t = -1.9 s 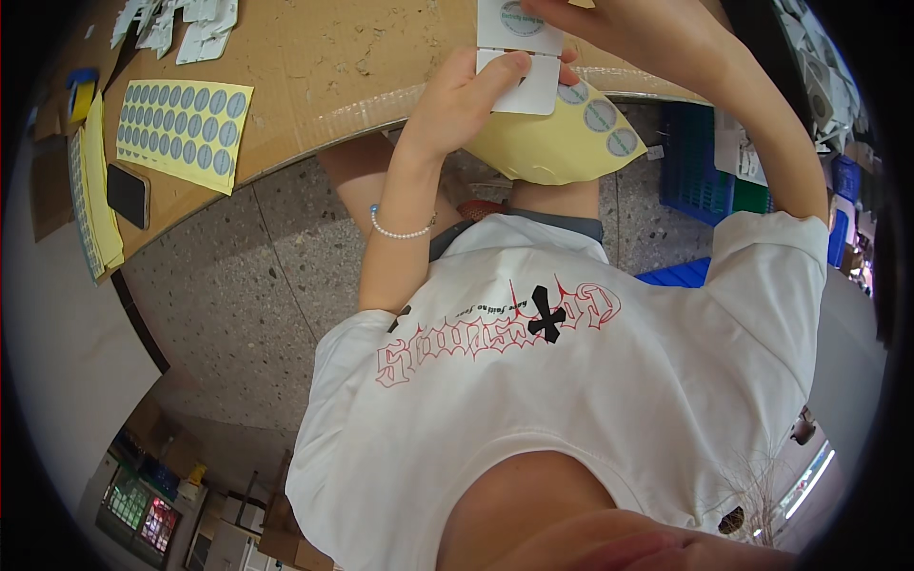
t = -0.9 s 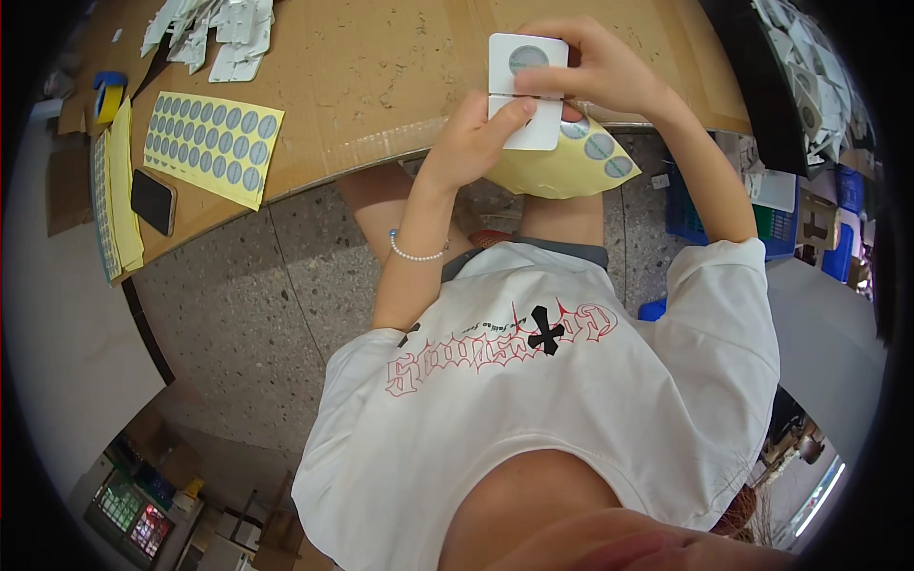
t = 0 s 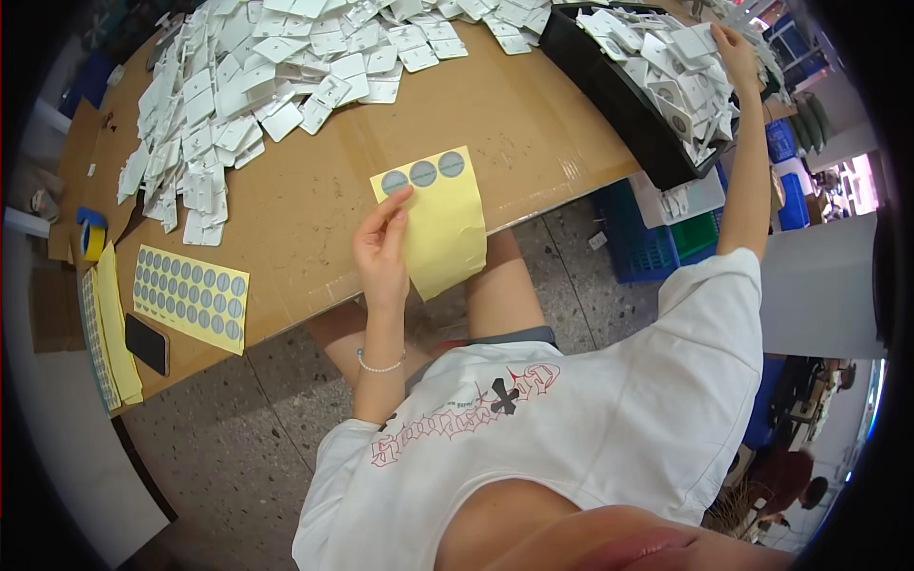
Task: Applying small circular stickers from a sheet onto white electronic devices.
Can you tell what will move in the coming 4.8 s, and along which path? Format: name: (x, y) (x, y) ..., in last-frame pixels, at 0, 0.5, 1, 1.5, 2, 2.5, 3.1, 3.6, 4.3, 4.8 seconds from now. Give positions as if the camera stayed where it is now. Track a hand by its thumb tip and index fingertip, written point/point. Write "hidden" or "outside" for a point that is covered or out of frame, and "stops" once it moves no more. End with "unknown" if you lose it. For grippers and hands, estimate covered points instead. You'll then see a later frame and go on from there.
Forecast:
yellow sticker backing sheet: (436, 221) (415, 211) (400, 225) (412, 239) (412, 238) (403, 249) (409, 244) (413, 246) (417, 247) (407, 239)
white two-panel device: hidden hidden (419, 88) (372, 209) (363, 211) (365, 212) (374, 211) (383, 211) (383, 210) (374, 204)
round silver sticker: (423, 174) (385, 155) (382, 176) (404, 196) (414, 179) (415, 190) hidden hidden hidden (407, 204)
round silver sticker: (394, 183) (360, 171) (360, 186) (377, 190) (393, 194) hidden hidden hidden hidden hidden
left hand: (402, 215)/(398, 187) (394, 205)/(383, 170) (384, 215)/(363, 171) (377, 218)/(386, 205) (335, 216)/(362, 197) (335, 213)/(370, 190) (345, 211)/(374, 189) (353, 213)/(381, 191) (357, 211)/(386, 190) (350, 206)/(384, 186)
right hand: (710, 28)/(714, 24) (490, 42)/(504, 25) (439, 75)/(432, 62) (348, 172)/(345, 167) (401, 192)/(390, 183) (401, 198)/(388, 193) (410, 196)/(394, 189) (402, 204)/(396, 201) (420, 204)/(404, 195) (420, 204)/(408, 194)

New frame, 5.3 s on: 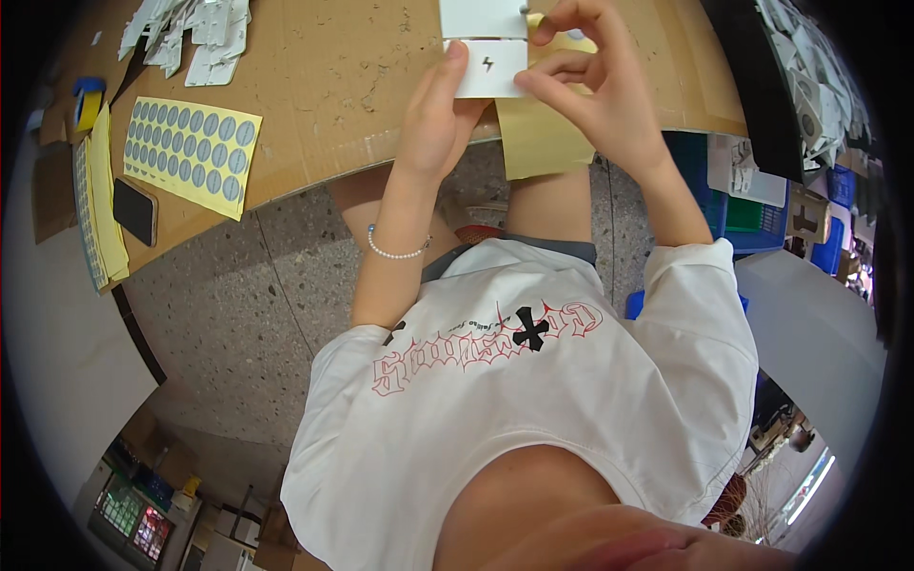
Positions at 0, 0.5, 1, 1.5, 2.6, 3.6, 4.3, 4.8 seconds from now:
yellow sticker backing sheet: (543, 121) (548, 124) (550, 130) (549, 128) (551, 131) (572, 136) (573, 92) (574, 95)
white two-panel device: (486, 39) (488, 46) (503, 59) (503, 59) (509, 65) (604, 54) hidden hidden
round silver sticker: (532, 49) (522, 39) (509, 29) (503, 28) (506, 35) (612, 23) hidden hidden
round silver sticker: hidden hidden (545, 73) (546, 75) (551, 74) hidden (564, 18) outside
left hand: (448, 39)/(497, 28) (482, 71)/(513, 66) (493, 79)/(516, 75) (495, 79)/(517, 74) (512, 88)/(527, 86) (535, 82)/(555, 72) (538, 80)/(560, 41) (541, 70)/(554, 26)
right hand: (538, 84)/(579, 20) (551, 63)/(541, 18) (525, 9)/outside (521, 8)/outside (522, 18)/outside (620, 3)/outside unknown

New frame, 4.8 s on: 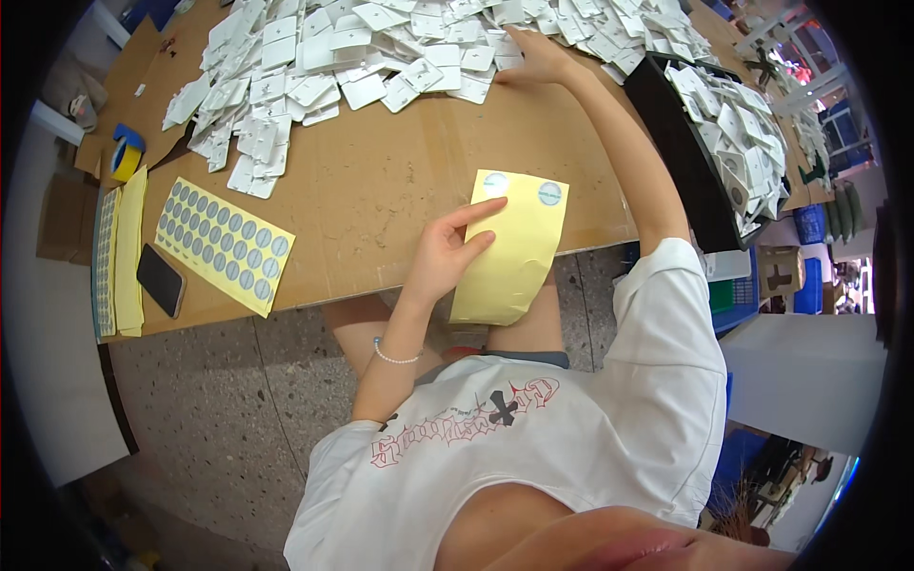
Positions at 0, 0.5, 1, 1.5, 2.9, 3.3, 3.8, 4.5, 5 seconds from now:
yellow sticker backing sheet: (511, 246) (489, 239) (490, 256) (490, 265) (498, 267) stops
white two-panel device: hidden hidden (524, 115) (464, 214) (455, 212) (457, 214) stops
round silver sticker: (496, 184) (461, 186) (470, 207) (492, 221) (488, 219) (485, 223) stops
left hand: (492, 233)/(500, 203) (469, 233)/(484, 203) (480, 248)/(467, 191) (469, 230)/(480, 217) (452, 220)/(473, 200) (445, 219)/(473, 201) (451, 217)/(482, 203) (448, 214)/(479, 203) (452, 220)/(486, 208)
right hand: (501, 73)/(508, 26) (511, 99)/(513, 66) (533, 104)/(542, 91) (464, 183)/(471, 166) (497, 215)/(488, 204) (493, 215)/(487, 209) (506, 223)/(497, 220) stops

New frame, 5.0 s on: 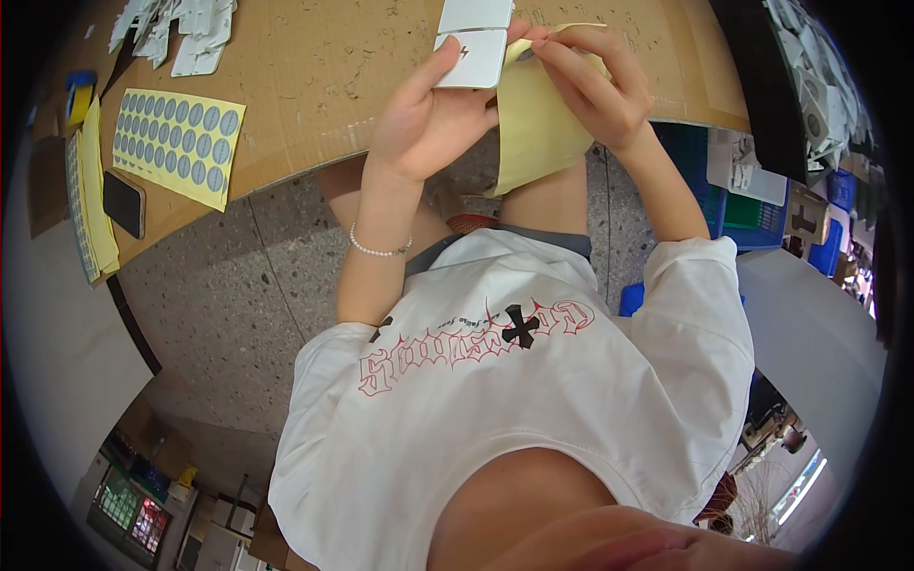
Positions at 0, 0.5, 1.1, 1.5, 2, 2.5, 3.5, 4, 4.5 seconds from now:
yellow sticker backing sheet: (538, 121) (543, 134) (536, 131) (544, 144) (548, 137) (554, 155) (540, 151) (540, 147) (518, 98)
white two-panel device: (473, 31) (483, 47) (490, 60) (498, 65) (506, 70) (514, 76) (495, 72) (499, 61) outside
round silver sticker: (526, 53) (540, 58) (542, 65) (545, 81) (552, 84) (552, 101) (544, 94) (551, 84) outside
left hand: (453, 34)/(518, 25) (460, 53)/(527, 27) (470, 70)/(524, 31) (470, 81)/(532, 39) unknown
right hand: (549, 53)/(540, 44) (553, 62)/(555, 53) (544, 76)/(558, 51) (550, 88)/(569, 63) (552, 94)/(580, 67) (553, 106)/(584, 80) (544, 102)/(574, 85) (560, 90)/(576, 72) outside

